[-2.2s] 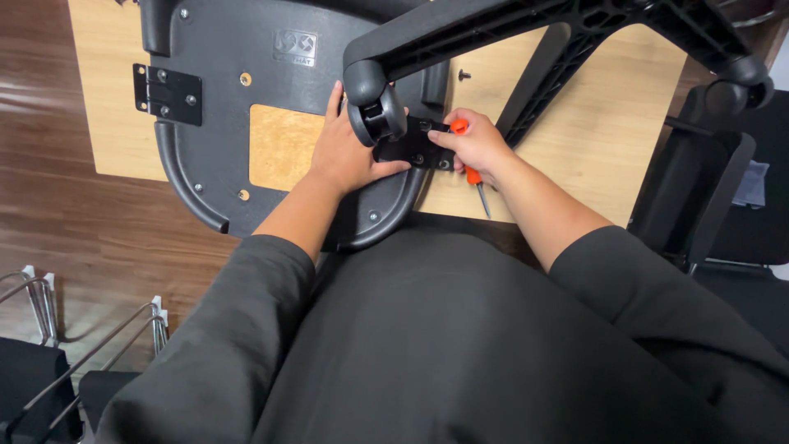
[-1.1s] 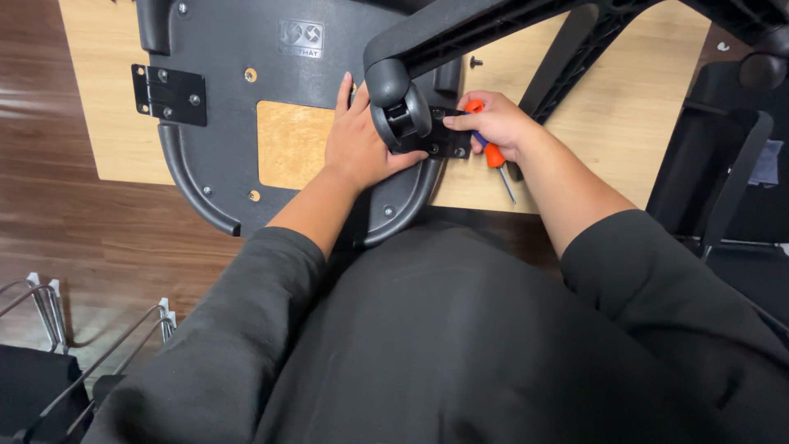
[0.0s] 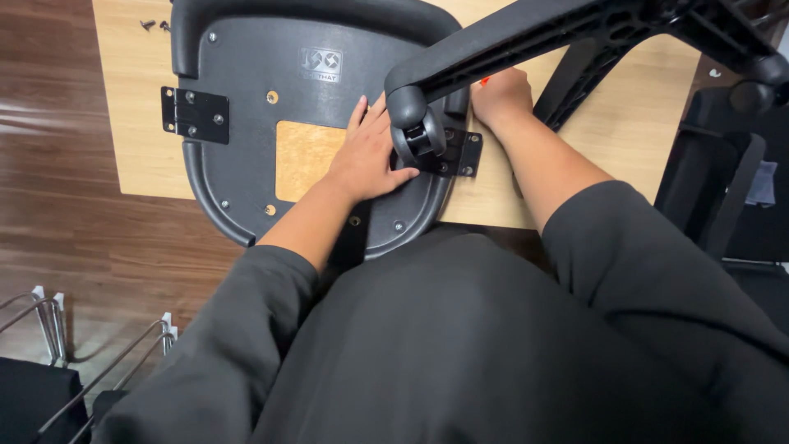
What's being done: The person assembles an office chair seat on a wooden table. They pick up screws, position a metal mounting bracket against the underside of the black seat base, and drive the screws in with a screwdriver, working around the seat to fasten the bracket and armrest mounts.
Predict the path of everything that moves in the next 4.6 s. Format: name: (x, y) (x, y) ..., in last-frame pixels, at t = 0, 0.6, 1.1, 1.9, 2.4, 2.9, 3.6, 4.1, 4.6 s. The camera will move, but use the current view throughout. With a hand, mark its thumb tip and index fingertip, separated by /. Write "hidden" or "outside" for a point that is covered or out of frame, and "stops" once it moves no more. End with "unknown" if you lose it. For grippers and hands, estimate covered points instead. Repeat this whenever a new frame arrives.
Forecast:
orange and blue screwdriver: (488, 84) (491, 168) (484, 160) (455, 143) (456, 141) (479, 120) (481, 127) (475, 132) (451, 131)
small black screw: (466, 106) (454, 132) hidden hidden hidden hidden hidden hidden hidden
left hand: (414, 176)/(415, 106) (413, 178)/(414, 110) (417, 176)/(422, 112) (420, 171)/(425, 107) (422, 170)/(428, 107) (428, 153)/(428, 104) (437, 136)/(424, 117) (438, 141)/(435, 125) (443, 138)/(432, 109)
right hand: (473, 77)/(485, 79) (462, 133)/(458, 129) (448, 132)/(450, 127) (445, 136)/(449, 122) (449, 135)/(452, 120) (461, 123)/(474, 110) (498, 103)/(508, 101) (484, 112)/(500, 109) (448, 139)/(450, 113)

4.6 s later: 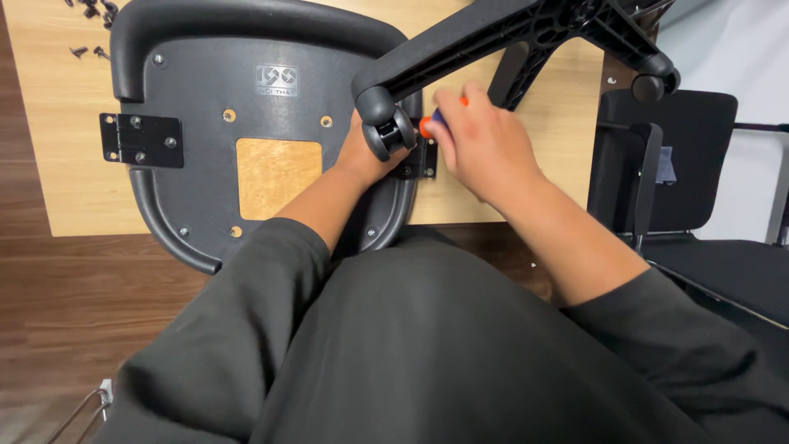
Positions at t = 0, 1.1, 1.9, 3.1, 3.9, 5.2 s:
left hand: (414, 141)/(401, 115) (412, 144)/(404, 112) (417, 142)/(402, 101) (415, 133)/(396, 92) (410, 131)/(405, 107) (406, 136)/(404, 112)
right hand: (431, 132)/(432, 108) (423, 132)/(428, 93) (433, 107)/(472, 96) (431, 126)/(443, 88) (428, 97)/(458, 98) (424, 120)/(457, 100)

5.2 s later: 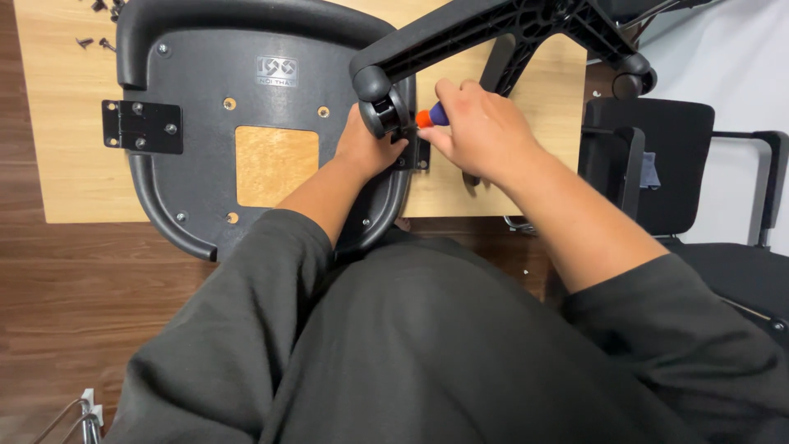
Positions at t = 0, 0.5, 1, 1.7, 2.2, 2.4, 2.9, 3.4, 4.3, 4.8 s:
orange and blue screwdriver: (428, 118) (434, 119) (437, 120) (431, 120) (436, 109) (431, 115) (438, 109) (437, 120) (443, 126) (436, 126)
left hand: (403, 144)/(401, 121) (402, 155)/(401, 115) (384, 169)/(376, 116) (382, 166)/(375, 115) (383, 165)/(376, 114) (401, 157)/(393, 103) (439, 127)/(441, 107) (443, 142)/(448, 117) (386, 175)/(381, 114) (387, 175)/(382, 116)
right hand: (424, 125)/(456, 106) (428, 127)/(462, 107) (438, 124)/(471, 110) (449, 129)/(448, 107) (440, 121)/(446, 99) (433, 93)/(463, 94) (438, 122)/(462, 97) (441, 130)/(455, 104) (449, 138)/(474, 120) (429, 134)/(459, 119)

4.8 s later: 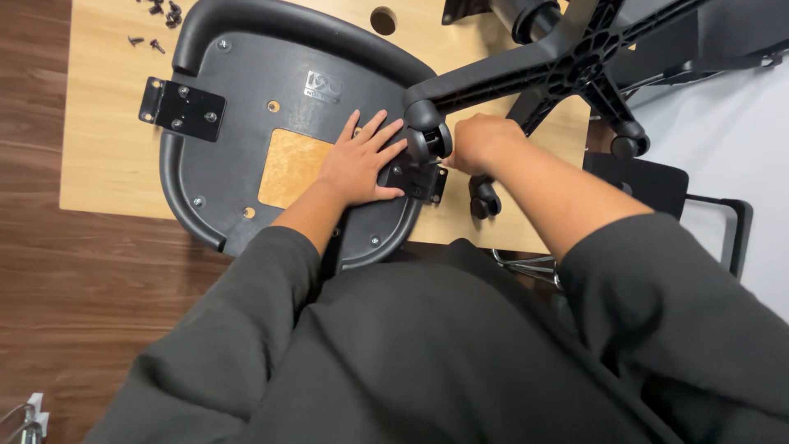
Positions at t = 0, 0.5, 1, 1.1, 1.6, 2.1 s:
orange and blue screwdriver: (451, 158) (450, 163) (319, 138) (308, 129) (329, 151) (381, 157)
black chair seat with brackets: (306, 134) (306, 134) (302, 131) (296, 128) (221, 76) (221, 76)
left hand: (399, 195)/(402, 141) (264, 111)/(226, 74) (228, 118)/(195, 85) (207, 104)/(181, 82) (146, 50)/(143, 40) (206, 43)/(214, 49)
right hand: (445, 163)/(472, 155) (442, 172)/(465, 172) (319, 148)/(332, 156) (308, 138)/(319, 148) (329, 159)/(331, 171) (384, 165)/(381, 175)

